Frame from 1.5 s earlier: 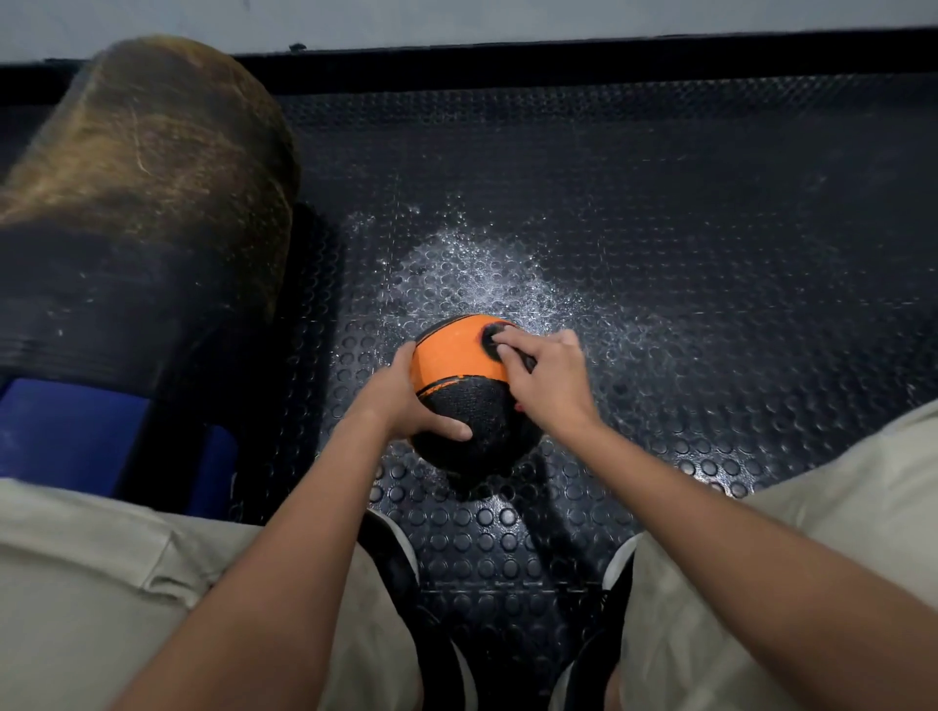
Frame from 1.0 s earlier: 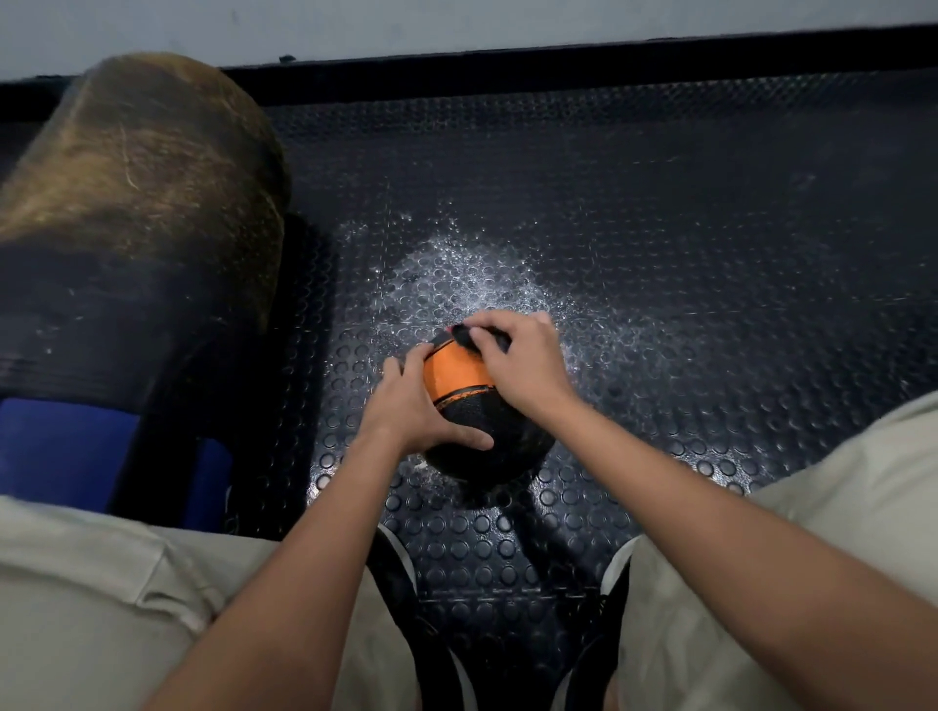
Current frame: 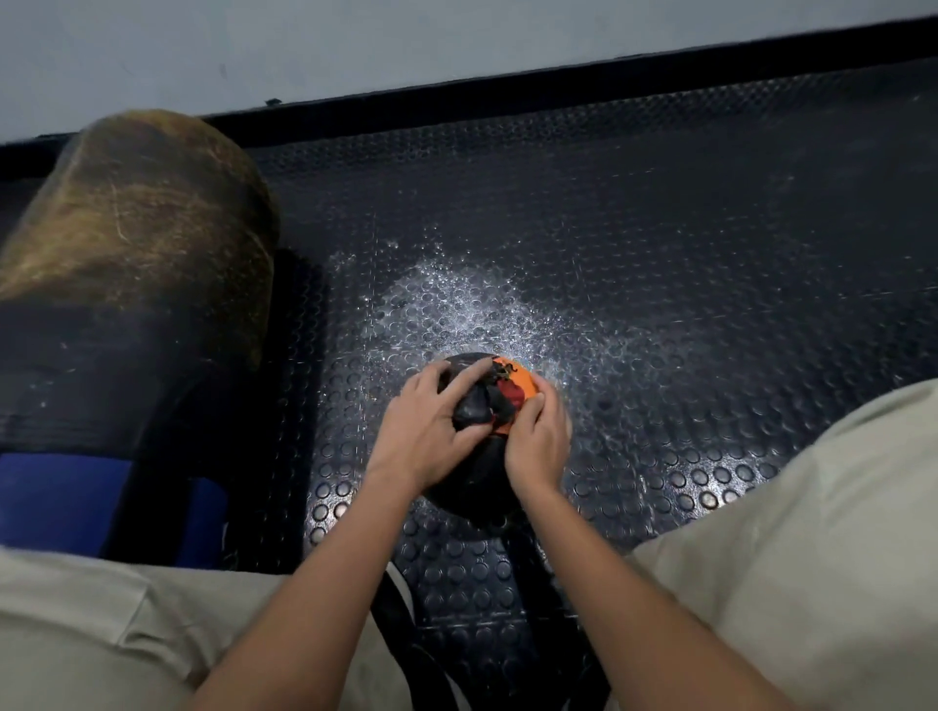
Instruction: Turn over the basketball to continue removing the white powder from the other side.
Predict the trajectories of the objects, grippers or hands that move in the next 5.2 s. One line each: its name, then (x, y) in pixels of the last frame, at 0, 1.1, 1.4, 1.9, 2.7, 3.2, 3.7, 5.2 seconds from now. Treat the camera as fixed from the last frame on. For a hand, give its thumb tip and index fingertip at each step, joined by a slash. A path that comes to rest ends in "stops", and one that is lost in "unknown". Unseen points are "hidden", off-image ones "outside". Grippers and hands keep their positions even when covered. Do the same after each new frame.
orange and black ball: (484, 437) (484, 460) (480, 466) (487, 456) (486, 431) (485, 428) (477, 432) (464, 444)
black and red cloth: (485, 399) (467, 394) (454, 388) (458, 381) (442, 367) (431, 369) (415, 380) (405, 415)
left hand: (489, 422)/(483, 368) (484, 397)/(466, 370) (475, 389)/(453, 369) (474, 381)/(457, 366) (450, 367)/(443, 359) (437, 372)/(437, 370) (424, 377)/(421, 396) (402, 389)/(423, 414)
right hand: (540, 395)/(531, 375) (475, 515)/(529, 431) (495, 498)/(525, 429) (502, 486)/(522, 382) (483, 438)/(545, 387) (479, 428)/(547, 393) (469, 449)/(506, 356) (459, 504)/(475, 364)

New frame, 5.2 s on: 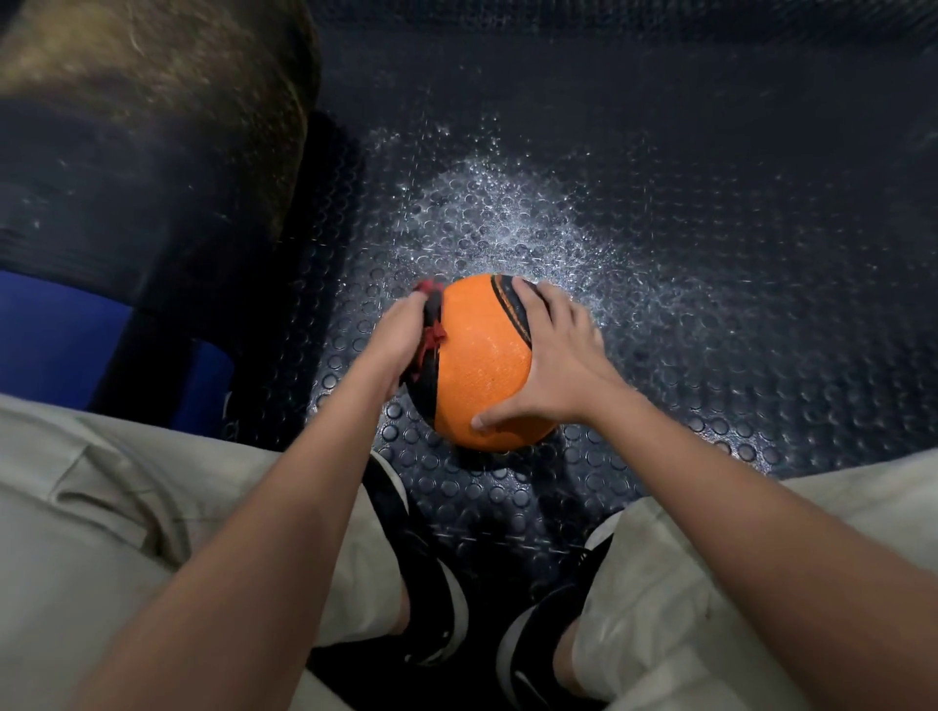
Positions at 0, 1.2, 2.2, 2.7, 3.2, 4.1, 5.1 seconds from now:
orange and black ball: (490, 362) (497, 356) (512, 349) (516, 352) (521, 348) (509, 343) (489, 366)
black and red cloth: (428, 320) (486, 293) (455, 297) (457, 298) (433, 327) (483, 259) (462, 292)
left hand: (430, 290)/(448, 322) (486, 266)/(486, 280) (464, 266)/(473, 302) (464, 274)/(474, 301) (430, 303)/(470, 334) (487, 247)/(475, 223) (473, 263)/(477, 277)
right hand: (472, 423)/(519, 277) (511, 296)/(539, 287) (562, 291)/(563, 274) (552, 300)/(569, 282) (558, 292)/(578, 282) (531, 282)/(561, 280) (474, 331)/(514, 286)

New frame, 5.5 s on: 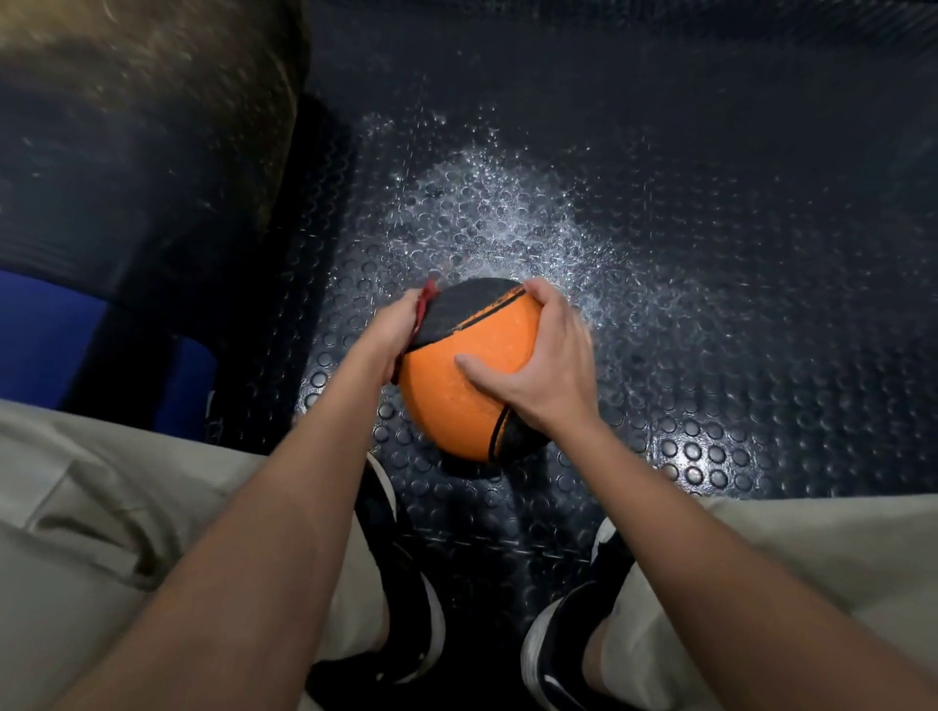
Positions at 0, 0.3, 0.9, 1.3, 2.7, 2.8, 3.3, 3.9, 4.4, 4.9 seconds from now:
orange and black ball: (485, 369) (499, 372) (508, 360) (514, 352) (509, 349) (511, 349) (514, 355) (523, 350) (528, 350) (507, 358)
black and red cloth: (424, 303) (514, 283) (475, 282) (433, 308) (483, 272) (500, 268) (513, 276) (525, 265) (476, 282) (450, 288)
left hand: (439, 280)/(450, 317) (522, 263)/(516, 275) (478, 263)/(488, 275) (436, 297)/(461, 323) (484, 254)/(483, 254) (500, 247)/(498, 242) (515, 253)/(512, 253) (536, 258)/(525, 245) (479, 265)/(487, 273) (444, 279)/(464, 301)
right hand: (462, 352)/(530, 279) (458, 352)/(542, 266) (506, 318)/(555, 279) (520, 306)/(565, 274) (540, 286)/(555, 282) (539, 289)/(549, 270) (544, 287)/(557, 276) (563, 282)/(570, 268) (567, 293)/(580, 280) (523, 307)/(546, 286)

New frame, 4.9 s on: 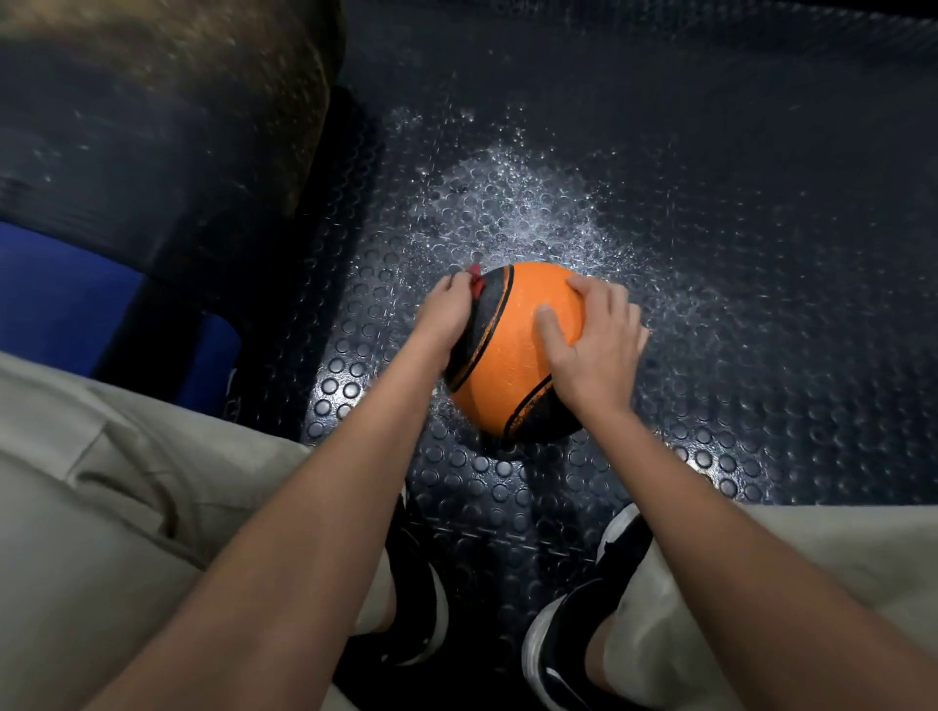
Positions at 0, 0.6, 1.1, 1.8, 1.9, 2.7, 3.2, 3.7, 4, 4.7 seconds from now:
orange and black ball: (528, 352) (535, 363) (527, 361) (540, 358) (543, 358) (549, 337) (548, 345) (524, 348) (549, 339) (531, 350)
black and red cloth: (473, 281) (513, 274) (480, 280) (471, 288) (484, 282) (508, 264) (535, 263) (469, 276) (503, 262) (463, 284)
left hand: (469, 272)/(486, 295) (514, 263)/(515, 278) (471, 276)/(489, 302) (462, 285)/(482, 312) (479, 276)/(493, 299) (496, 250)/(513, 268) (538, 244)/(533, 236) (460, 264)/(477, 281) (495, 256)/(513, 272) (455, 277)/(482, 302)
right hand: (547, 302)/(570, 283) (568, 310)/(580, 283) (557, 306)/(570, 282) (581, 296)/(592, 286) (591, 297)/(603, 289) (595, 288)/(608, 262) (595, 273)/(608, 266) (533, 294)/(547, 266) (599, 285)/(613, 273) (561, 284)/(575, 267)

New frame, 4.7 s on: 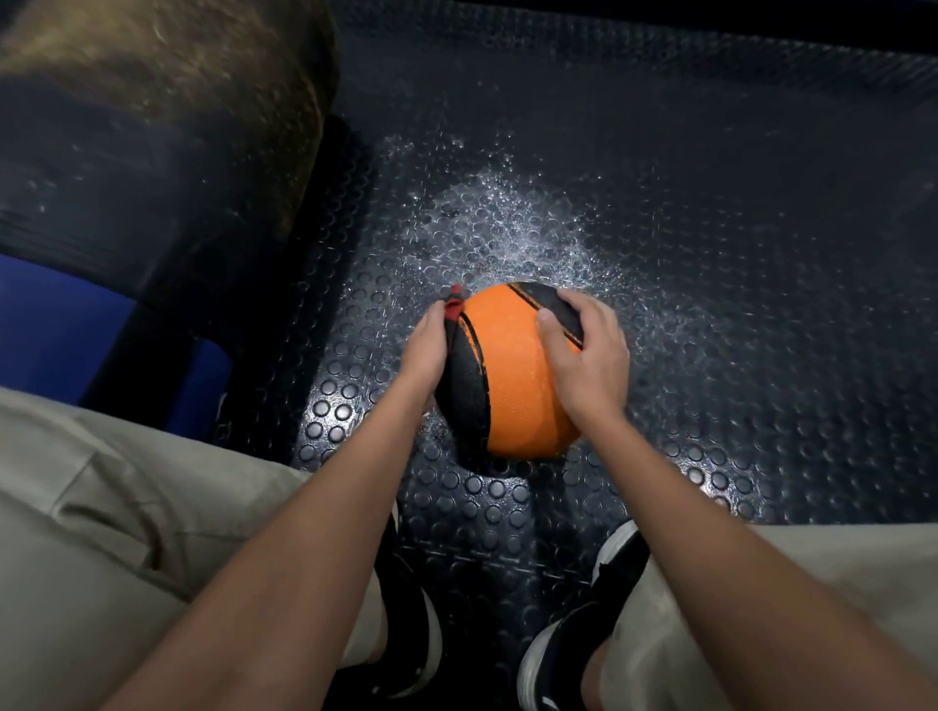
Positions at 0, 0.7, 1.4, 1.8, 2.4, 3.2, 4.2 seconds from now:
orange and black ball: (520, 371) (539, 355) (514, 366) (512, 370) (525, 366) (517, 373) (517, 375)
black and red cloth: (453, 306) (489, 279) (481, 285) (442, 311) (440, 346) (492, 292) (459, 306)
left hand: (445, 300)/(472, 324) (486, 272)/(497, 281) (475, 276)/(483, 278) (436, 309)/(460, 333) (441, 345)/(475, 365) (494, 272)/(503, 287) (457, 298)/(480, 331)
right hand: (548, 307)/(562, 289) (588, 291)/(600, 283) (515, 317)/(529, 290) (512, 319)/(526, 294) (556, 309)/(574, 291) (529, 305)/(558, 292) (558, 314)/(555, 292)

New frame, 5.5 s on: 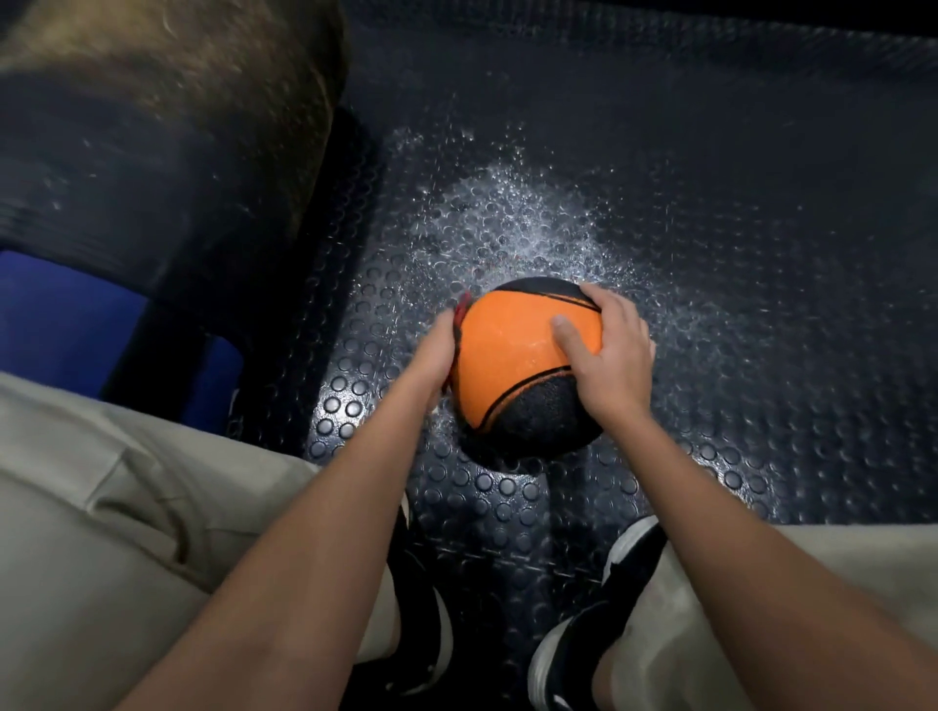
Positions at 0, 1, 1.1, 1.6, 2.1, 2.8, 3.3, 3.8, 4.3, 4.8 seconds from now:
black and red cloth: (462, 312) (540, 276) (522, 278) (512, 278) (472, 306) (470, 298) (461, 295) (493, 274) (480, 282) (451, 296)
left hand: (459, 305)/(483, 340) (539, 273)/(534, 260) (517, 271)/(512, 267) (504, 271)/(500, 269) (467, 290)/(483, 313) (465, 292)/(479, 309) (450, 295)/(474, 323) (515, 258)/(485, 276) (486, 277)/(482, 286) (449, 282)/(454, 307)
right hand: (561, 311)/(586, 285) (556, 308)/(586, 299) (551, 314)/(574, 294) (551, 309)/(574, 290) (586, 301)/(605, 293) (589, 311)/(611, 293) (551, 304)/(568, 274) (561, 302)/(584, 281) (564, 303)/(596, 288) (532, 307)/(570, 281)

